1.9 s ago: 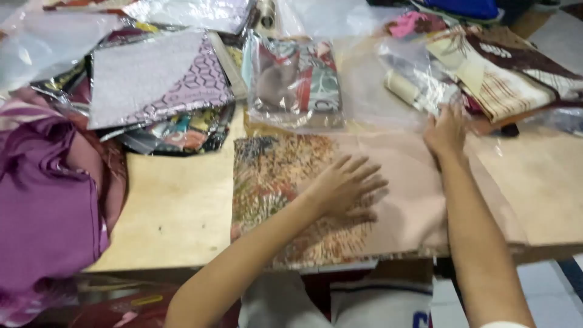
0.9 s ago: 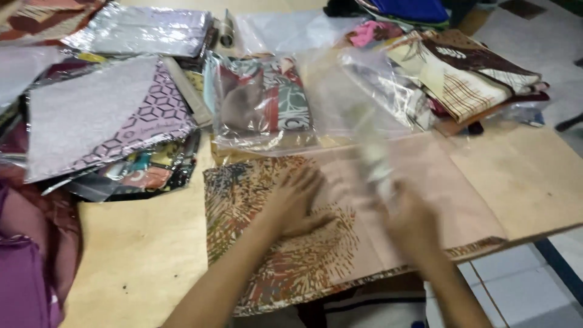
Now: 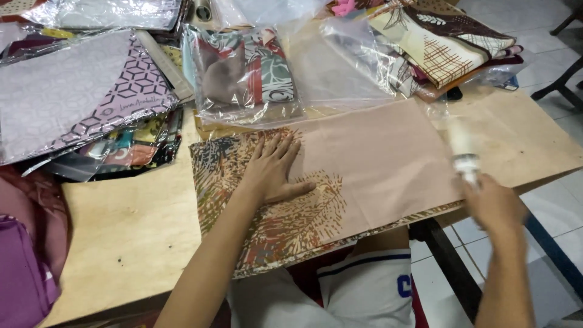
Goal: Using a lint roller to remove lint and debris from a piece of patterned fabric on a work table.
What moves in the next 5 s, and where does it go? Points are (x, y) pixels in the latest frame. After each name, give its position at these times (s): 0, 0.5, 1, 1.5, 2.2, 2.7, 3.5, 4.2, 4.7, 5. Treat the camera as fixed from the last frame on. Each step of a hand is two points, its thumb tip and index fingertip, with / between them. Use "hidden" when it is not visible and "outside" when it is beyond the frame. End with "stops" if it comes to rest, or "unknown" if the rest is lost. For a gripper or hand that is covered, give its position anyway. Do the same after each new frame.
cream lint roller with white handle: (465, 155) (485, 191) (472, 197) (226, 178) (192, 250) (196, 304) (392, 137) (396, 170) (463, 177) (429, 200)
left hand: (312, 187)/(296, 142) (307, 187)/(292, 142) (264, 224)/(247, 178) (157, 162)/(161, 153) (126, 163)/(132, 155) (138, 172)/(142, 166) (222, 201)/(213, 163) (230, 193)/(221, 159) (232, 193)/(223, 157) (252, 185)/(234, 137)
right hand: (463, 179)/(471, 195) (494, 229)/(506, 230) (478, 237)/(484, 246) (240, 223)/(249, 214) (225, 293)/(238, 286) outside (396, 172)/(411, 175) (416, 205)/(420, 191) (479, 220)/(493, 218) (457, 252)/(456, 243)

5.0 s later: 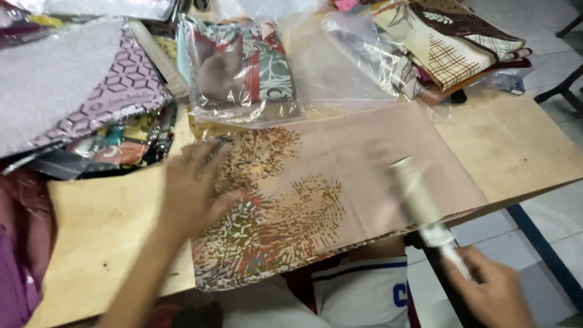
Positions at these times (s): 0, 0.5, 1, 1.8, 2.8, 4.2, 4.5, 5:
cream lint roller with white handle: (424, 214) (443, 221) (460, 193) (446, 87) (362, 159) (387, 225) (468, 192) (417, 169)
left hand: (244, 193)/(228, 142) (268, 202)/(263, 159) (247, 202)/(238, 160) (224, 169)/(208, 145) (226, 168)/(205, 153) (209, 168)/(187, 145) (212, 166)/(192, 143) (216, 167)/(195, 146)
right hand: (451, 268)/(450, 258) (462, 257)/(465, 252) (462, 222)/(479, 218) (396, 100)/(397, 119) (368, 175)/(380, 178) (407, 251)/(414, 261) (477, 218)/(479, 236) (422, 198)/(434, 197)

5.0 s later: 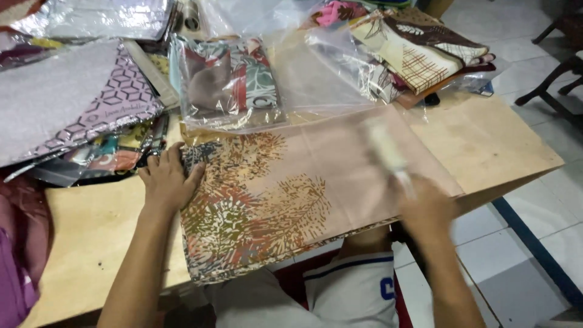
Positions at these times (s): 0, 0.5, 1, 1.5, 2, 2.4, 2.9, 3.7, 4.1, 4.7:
cream lint roller with white handle: (393, 159) (350, 143) (312, 145) (230, 174) (170, 241) (240, 228) (208, 209) (282, 210) (274, 216) (224, 127)
left hand: (203, 166)/(182, 146) (205, 164)/(184, 145) (188, 162)/(164, 143) (94, 168)/(97, 165) (91, 170)/(99, 166) (102, 168)/(107, 165) (119, 159)/(117, 156) (180, 175)/(156, 154) (167, 165)/(158, 150) (189, 194)/(161, 150)
right hand: (398, 185)/(410, 184) (357, 160)/(366, 162) (314, 166)/(325, 183) (237, 197)/(245, 214) (200, 271)/(200, 261) (257, 262)/(270, 262) (239, 211)/(239, 201) (311, 207)/(300, 202) (297, 205)/(293, 202) (252, 135)/(253, 127)

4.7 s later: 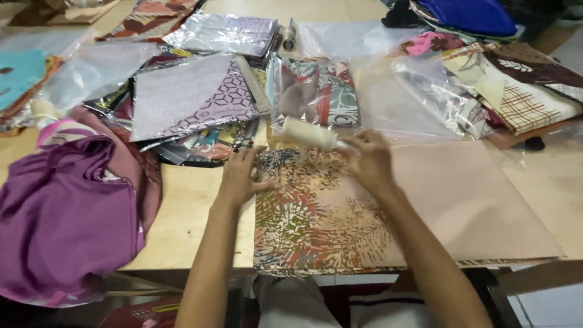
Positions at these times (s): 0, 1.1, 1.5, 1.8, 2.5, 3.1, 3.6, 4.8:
cream lint roller with white handle: (318, 138) (452, 160) (480, 177) (499, 177) (431, 178) (496, 179) (517, 211) (507, 216)
left hand: (280, 189)/(266, 147) (287, 192)/(278, 167) (285, 191)/(278, 167) (284, 189)/(277, 166) (281, 177)/(280, 168) (280, 177)/(280, 167) (280, 176)/(278, 165) (272, 175)/(269, 164)
right hand: (341, 149)/(344, 142) (456, 183)/(465, 182) (477, 201)/(489, 198) (496, 196)/(504, 201) (435, 199)/(440, 196) (491, 201)/(502, 206) (514, 236)/(523, 246) (509, 235)/(507, 239)

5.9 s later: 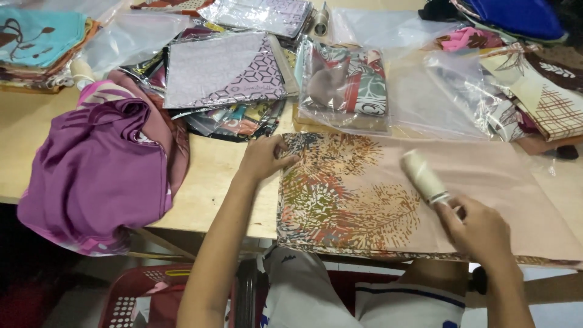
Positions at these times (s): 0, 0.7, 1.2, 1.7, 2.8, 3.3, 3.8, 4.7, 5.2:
cream lint roller with white handle: (430, 187) (491, 176) (446, 182) (413, 159) (326, 139) (369, 205) outside (564, 228) (577, 240)
left hand: (299, 161)/(283, 152) (296, 162)/(277, 161) (299, 161)/(277, 162) (300, 160)/(278, 161) (259, 125)/(259, 131) (293, 147)/(277, 132) (301, 160)/(296, 147) (305, 171)/(299, 148) (307, 168)/(300, 146)
right hand: (438, 206)/(447, 212) (496, 201)/(501, 199) (455, 205)/(457, 198) (417, 175)/(418, 181) (347, 153)/(339, 146) (396, 225)/(388, 216) outside (567, 257)/(577, 260) (574, 268)/outside

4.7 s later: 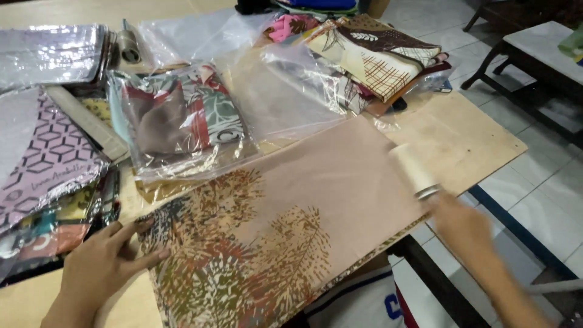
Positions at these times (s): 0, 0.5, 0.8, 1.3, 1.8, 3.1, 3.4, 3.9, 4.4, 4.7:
cream lint roller with white handle: (420, 179) (432, 188) (379, 207) (409, 162) (327, 168) (270, 194) (357, 153) (339, 198) (408, 182) (383, 217)
left hand: (165, 256)/(146, 226) (166, 251)/(146, 223) (163, 253)/(147, 224) (163, 255)/(144, 223) (158, 257)/(146, 226) (142, 270)/(125, 235) (148, 263)/(129, 227) (154, 257)/(139, 231) (155, 257)/(137, 226) (155, 256)/(137, 226)
right hand: (432, 206)/(438, 203) (440, 216)/(452, 215) (400, 226)/(398, 210) (414, 184)/(426, 191) (343, 188)/(348, 180) (284, 215)/(297, 221) (359, 177)/(375, 179) (366, 218)/(373, 214) (425, 206)/(434, 209) (411, 246)/(413, 232)

